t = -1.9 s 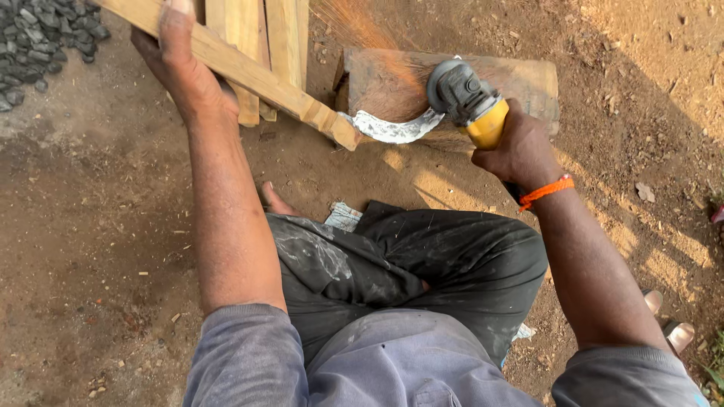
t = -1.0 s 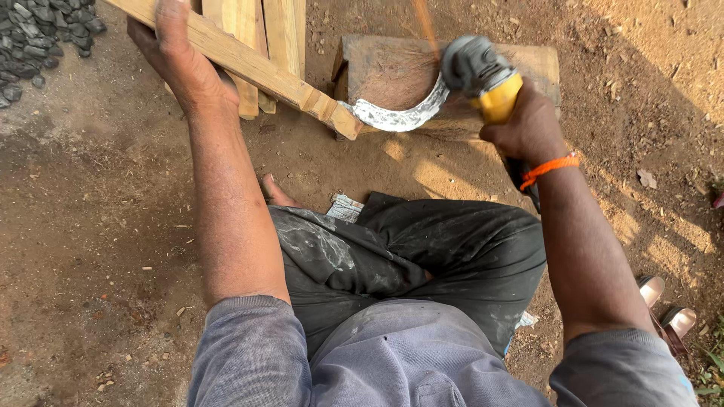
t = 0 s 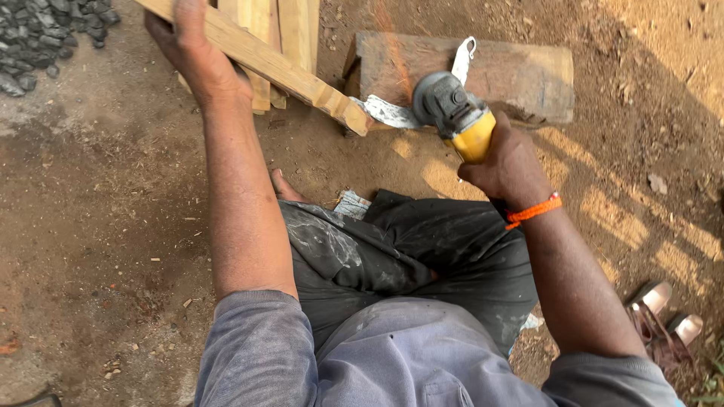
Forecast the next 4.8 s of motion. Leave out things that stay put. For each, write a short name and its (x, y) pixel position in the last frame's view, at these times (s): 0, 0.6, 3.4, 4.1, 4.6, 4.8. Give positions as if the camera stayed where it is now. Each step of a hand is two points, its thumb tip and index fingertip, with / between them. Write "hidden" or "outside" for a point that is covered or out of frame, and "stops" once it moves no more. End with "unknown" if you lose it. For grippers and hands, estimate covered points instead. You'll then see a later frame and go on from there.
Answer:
yellow angle grinder: (474, 138) (439, 131) (499, 133) (490, 131) (486, 135) (467, 139)
left hand: (200, 5)/outside (202, 13)/outside (198, 20)/outside (201, 19)/outside stops
right hand: (468, 169)/(496, 117) (438, 162)/(451, 116) (482, 163)/(502, 122) (477, 161)/(502, 120) (469, 162)/(499, 119) (461, 170)/(486, 130)

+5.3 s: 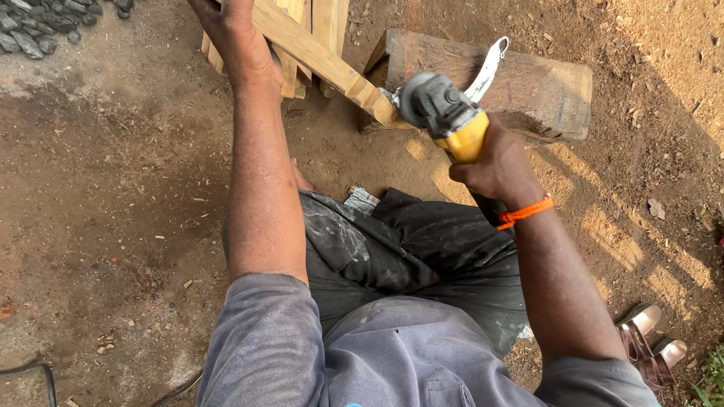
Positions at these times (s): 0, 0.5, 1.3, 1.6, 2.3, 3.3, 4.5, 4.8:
yellow angle grinder: (464, 139) (472, 146) (465, 139) (496, 139) (507, 136) (504, 139) (576, 84) (582, 208)
sickle with wooden handle: (324, 61) (317, 61) (315, 62) (311, 58) (308, 56) (311, 58) (300, 63) (450, 202)
left hand: outside outside outside outside outside outside outside (484, 243)/(449, 192)
right hand: (457, 170)/(475, 125) (465, 177)/(476, 134) (456, 173)/(472, 125) (480, 168)/(497, 122) (495, 161)/(526, 123) (483, 166)/(510, 121) (548, 113)/(574, 73) (575, 216)/(573, 185)

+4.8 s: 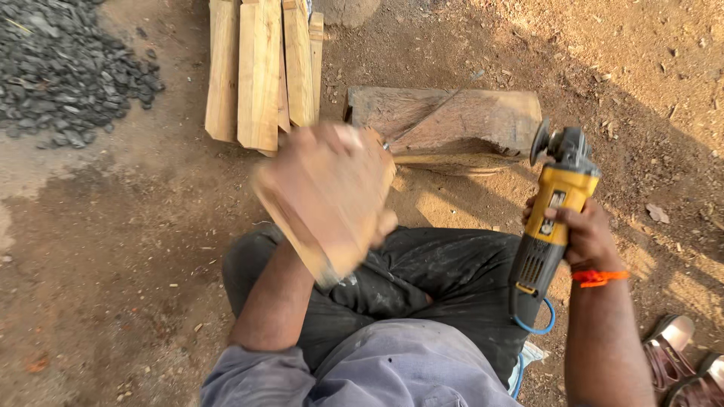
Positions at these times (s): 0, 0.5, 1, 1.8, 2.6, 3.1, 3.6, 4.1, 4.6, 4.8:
yellow angle grinder: (557, 206) (568, 226) (552, 235) (546, 236) (534, 225) (532, 225) (550, 202) (515, 121) (500, 117) (506, 113)
sickle with wooden handle: (345, 181) (401, 228) (405, 232) (375, 224) (362, 210) (373, 201) (425, 204) stops
left hand: (400, 220)/(321, 164) (417, 313)/(365, 252) (419, 314)/(397, 252) (365, 253)/(372, 232) (338, 203)/(376, 211) (368, 192)/(386, 196) (435, 213)/(435, 208) (438, 220)/(425, 210) stops
right hand: (549, 214)/(544, 186) (574, 235)/(546, 200) (558, 244)/(533, 209) (550, 246)/(525, 211) (538, 234)/(514, 201) (532, 233)/(513, 202) (532, 220)/(539, 191) (502, 149)/(525, 124) (492, 142)/(521, 116) (491, 140)/(518, 115)

